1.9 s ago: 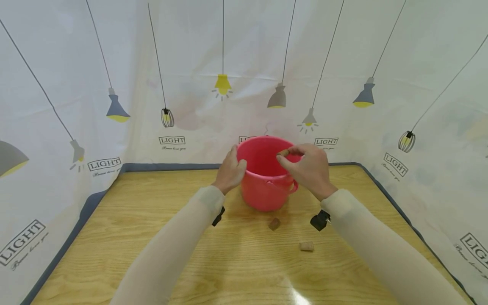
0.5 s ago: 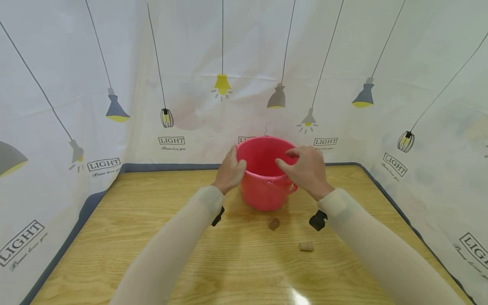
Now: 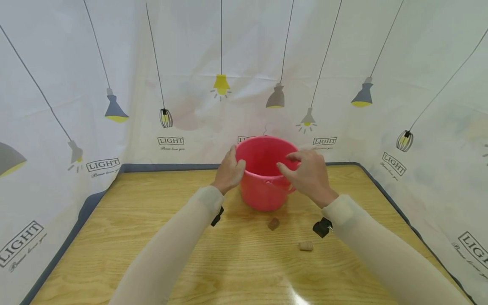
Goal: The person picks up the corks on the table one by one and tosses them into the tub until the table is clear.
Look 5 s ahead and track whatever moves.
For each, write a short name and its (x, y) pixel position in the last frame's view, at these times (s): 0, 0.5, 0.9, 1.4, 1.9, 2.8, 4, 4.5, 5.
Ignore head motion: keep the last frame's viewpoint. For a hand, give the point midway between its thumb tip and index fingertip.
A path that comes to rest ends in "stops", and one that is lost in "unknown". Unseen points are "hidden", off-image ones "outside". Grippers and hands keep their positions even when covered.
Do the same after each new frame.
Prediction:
right hand: (281, 161) (283, 167) (284, 174) (287, 182) (288, 189) (293, 204) (298, 230) (301, 238) (301, 241)

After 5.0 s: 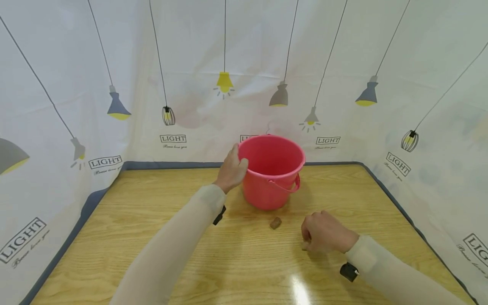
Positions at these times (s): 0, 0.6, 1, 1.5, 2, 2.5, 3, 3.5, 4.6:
light tan cork: (305, 246) (305, 245) (303, 237) (298, 226) (297, 216) (295, 207) (296, 197) (296, 188) (294, 167)
right hand: (304, 241) (304, 240) (302, 233) (297, 223) (295, 217) (293, 208) (294, 199) (294, 191) (292, 170)

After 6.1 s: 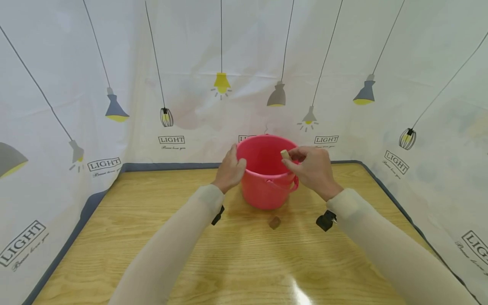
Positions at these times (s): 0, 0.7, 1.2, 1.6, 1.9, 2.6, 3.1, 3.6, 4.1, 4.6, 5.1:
right hand: (284, 158) (282, 157) (283, 157) (283, 159) (286, 162) (286, 169) (285, 177) (281, 188) (280, 199) (277, 206) (275, 212)

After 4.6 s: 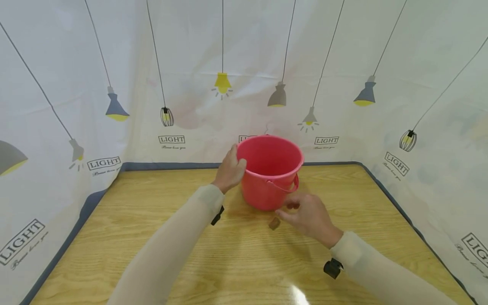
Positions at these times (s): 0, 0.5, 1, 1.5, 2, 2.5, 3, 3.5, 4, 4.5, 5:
brown cork: (274, 224) (274, 224) (274, 224) (274, 224) (274, 224) (275, 221) (275, 221) (275, 221) (276, 220) (277, 217) (278, 212)
right hand: (277, 207) (274, 213) (276, 218) (277, 219) (276, 219) (276, 221) (275, 222) (274, 221) (273, 221) (273, 218) (275, 215)

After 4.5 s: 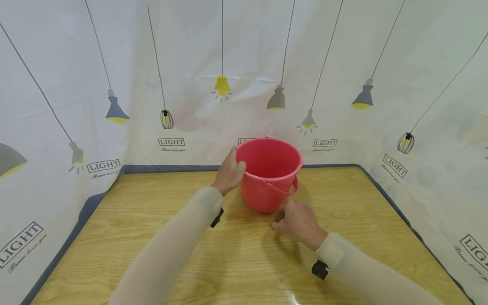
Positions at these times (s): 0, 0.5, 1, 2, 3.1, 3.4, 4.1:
brown cork: (277, 219) (278, 214) (278, 208) (280, 188) (280, 169) (280, 165) (278, 160)
right hand: (273, 220) (275, 216) (274, 210) (276, 190) (276, 171) (276, 166) (275, 162)

